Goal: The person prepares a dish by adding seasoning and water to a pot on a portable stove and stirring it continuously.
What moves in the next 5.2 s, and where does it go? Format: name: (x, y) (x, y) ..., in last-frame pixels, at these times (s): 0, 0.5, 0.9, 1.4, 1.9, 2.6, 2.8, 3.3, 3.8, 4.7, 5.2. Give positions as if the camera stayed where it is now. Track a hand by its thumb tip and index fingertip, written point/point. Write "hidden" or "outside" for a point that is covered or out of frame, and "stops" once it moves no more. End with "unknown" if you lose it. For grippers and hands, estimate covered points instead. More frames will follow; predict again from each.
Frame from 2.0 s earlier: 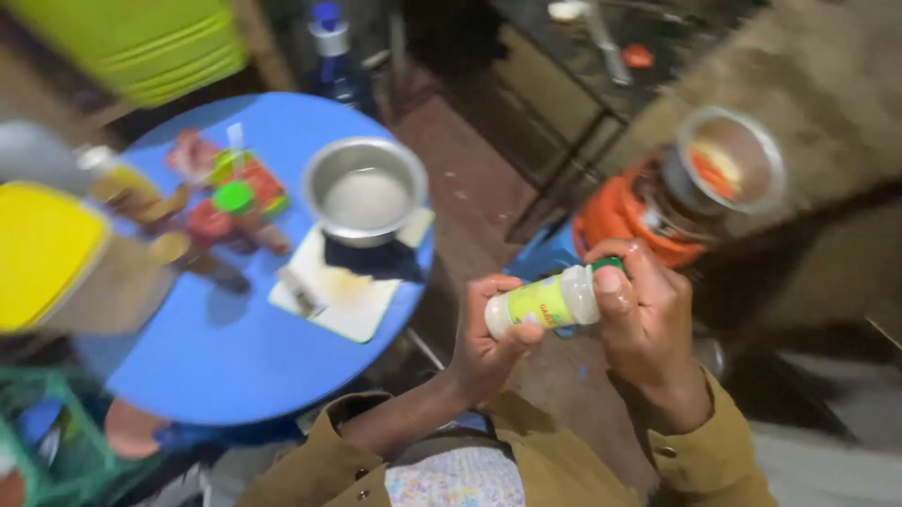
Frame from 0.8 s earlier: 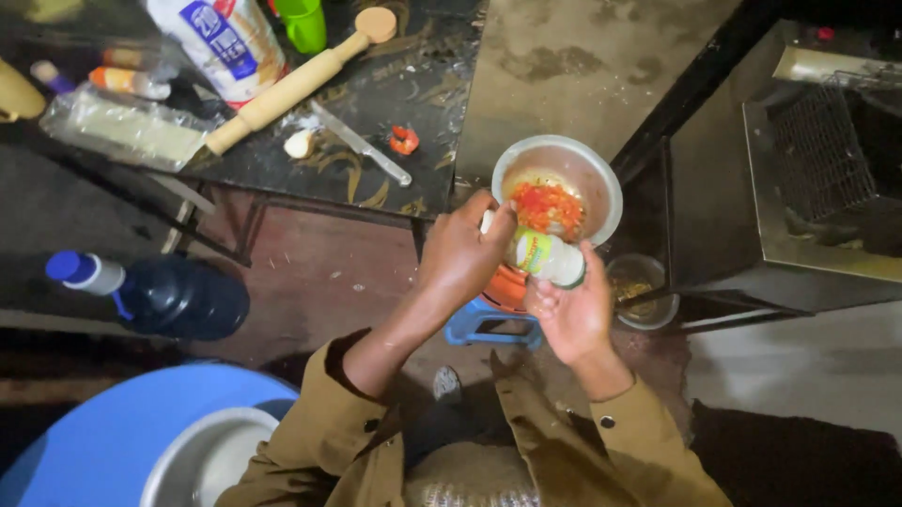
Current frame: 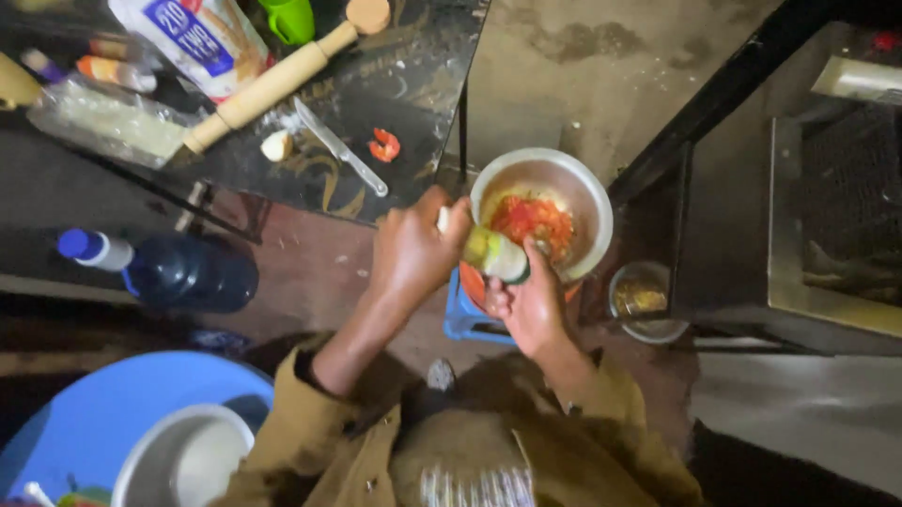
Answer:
white seasoning bottle with yellow-green label: (483, 248) (487, 227) (434, 251) (419, 271) (515, 267) (522, 226) (522, 232) (485, 334) outside outside outside
green bottle cap: (520, 270) (541, 244) (542, 214) (543, 191) (566, 225) (568, 206) (612, 178) (517, 319) outside outside outside
left hand: (467, 201)/(451, 218) (443, 189)/(445, 222) (403, 232)/(434, 260) (409, 261)/(429, 295) (496, 258)/(516, 295) (488, 234)/(515, 245) (487, 240)/(512, 254) (441, 324)/(474, 337) outside outside outside
right hand: (530, 234)/(497, 258) (559, 215)/(511, 235) (533, 181)/(543, 189) (528, 197)/(546, 188) (559, 238)/(548, 194) (557, 211)/(548, 174) (605, 188)/(592, 135) (516, 321)/(486, 289) (320, 478)/(325, 464) outside (377, 403)/(394, 383)

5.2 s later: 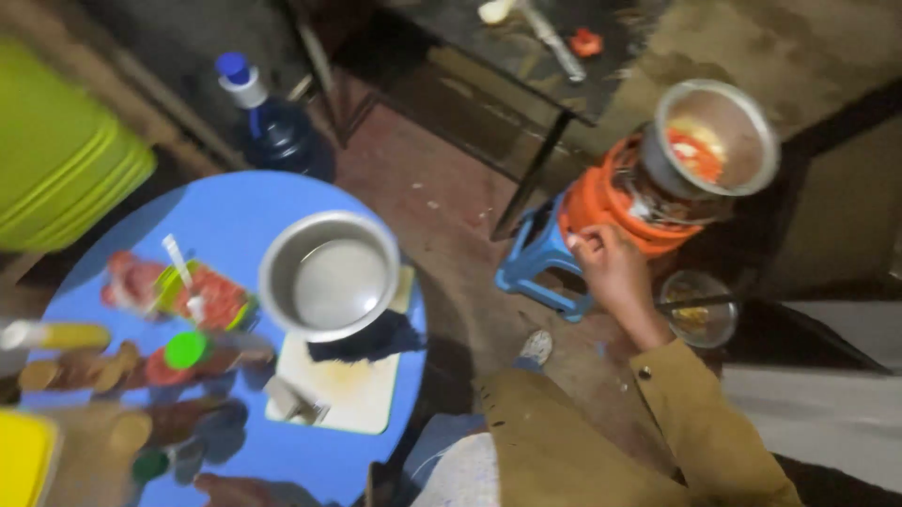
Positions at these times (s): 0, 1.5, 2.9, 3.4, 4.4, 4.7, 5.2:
metal stirring spoon: hidden (715, 164) (718, 151) (697, 158) (757, 143) (717, 150) (750, 147)
left hand: (224, 436)/(203, 429) (586, 138)/(588, 134) (570, 161)/(571, 157) (576, 157)/(576, 155) (583, 159)/(586, 155) stops
right hand: (570, 238)/(584, 229) (733, 176)/(733, 182) (714, 161)/(700, 178) (716, 172)/(714, 182) (777, 149)/(764, 177) (740, 152)/(737, 168) (773, 162)/(768, 176)

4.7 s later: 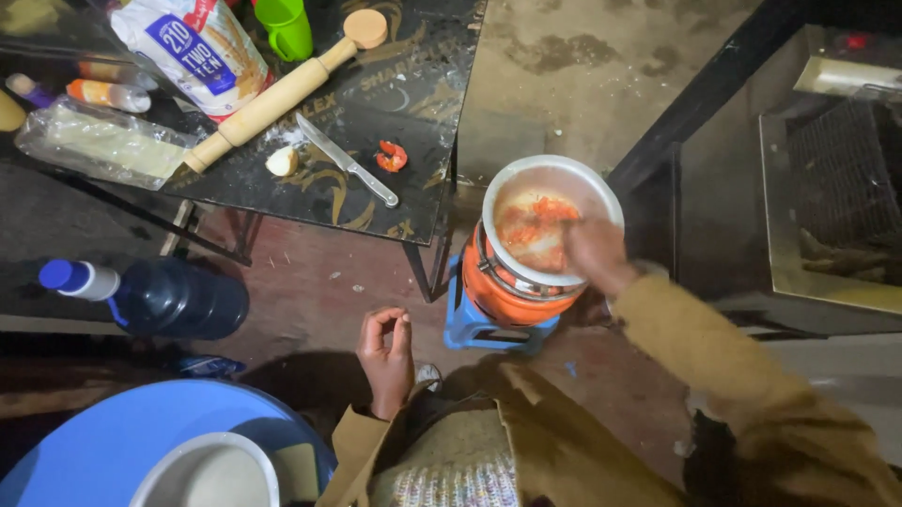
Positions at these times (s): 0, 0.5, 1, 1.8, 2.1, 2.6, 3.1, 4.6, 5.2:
metal stirring spoon: (550, 231) (580, 217) (565, 239) (542, 256) (583, 212) (556, 239) (565, 210) (541, 256) (547, 238)
right hand: (569, 230)/(577, 241) (605, 229)/(608, 240) (586, 257)/(590, 265) (566, 269)/(570, 277) (609, 228)/(613, 245) (572, 252)/(578, 266) (577, 219)/(582, 221) (564, 287)/(571, 284) (563, 225)/(570, 238)

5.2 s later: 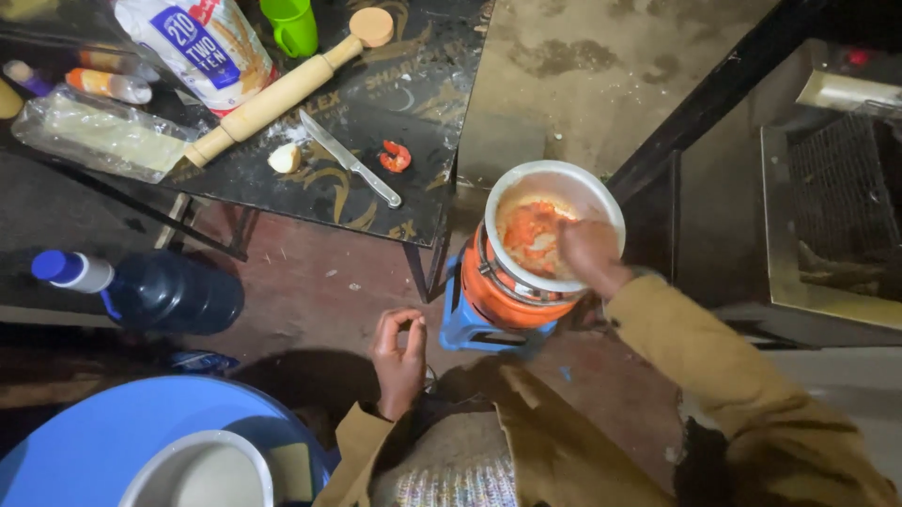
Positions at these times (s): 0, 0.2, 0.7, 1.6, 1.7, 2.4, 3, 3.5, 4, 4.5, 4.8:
metal stirring spoon: (550, 242) (555, 243) (558, 239) (548, 214) (549, 233) (563, 232) (561, 243) (559, 250) (564, 234) (574, 251) (574, 255)
right hand: (567, 229)/(573, 242) (591, 257)/(597, 272) (570, 244)/(573, 257) (579, 246)/(575, 249) (576, 256)/(576, 255) (586, 261)/(590, 269) (588, 264)/(588, 270) (584, 269)/(591, 278) (591, 253)/(597, 267) (600, 264)/(604, 280) (598, 266)/(602, 280)

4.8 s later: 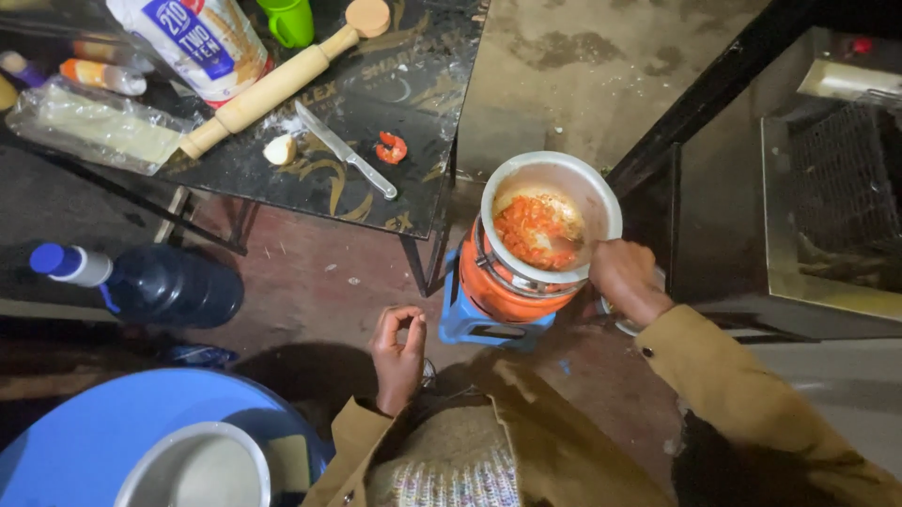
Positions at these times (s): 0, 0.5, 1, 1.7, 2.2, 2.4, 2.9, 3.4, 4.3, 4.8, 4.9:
metal stirring spoon: (572, 245) (577, 224) (575, 221) (581, 228) (583, 226) (577, 239) (591, 227) (585, 213) (536, 222) (564, 213) (565, 230)
right hand: (596, 256)/(601, 270) (595, 234)/(605, 249) (599, 234)/(610, 251) (605, 239)/(614, 255) (605, 231)/(618, 249) (598, 246)/(608, 254) (615, 241)/(626, 250) (606, 221)/(620, 232) (546, 226)/(545, 231) (580, 239)/(591, 239) (583, 244)/(589, 254)

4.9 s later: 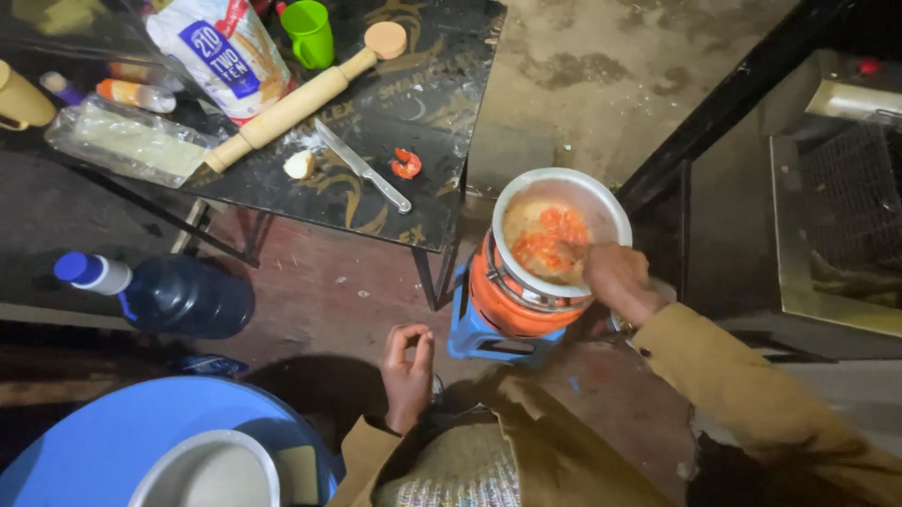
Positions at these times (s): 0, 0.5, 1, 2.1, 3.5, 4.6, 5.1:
metal stirring spoon: (572, 248) (551, 275) (554, 252) (564, 251) (554, 245) (571, 249) (596, 216)
left hand: (425, 334)/(426, 332) (427, 332)/(428, 329) (432, 330)/(432, 328) (427, 340)/(429, 339) (425, 333)/(428, 334) (476, 295)/(481, 299) (491, 280)/(495, 278)
right hand: (591, 262)/(597, 272) (575, 295)/(568, 295) (575, 268)/(578, 275) (587, 276)/(587, 278) (569, 260)/(567, 269) (599, 276)/(596, 280) (620, 246)/(617, 248)

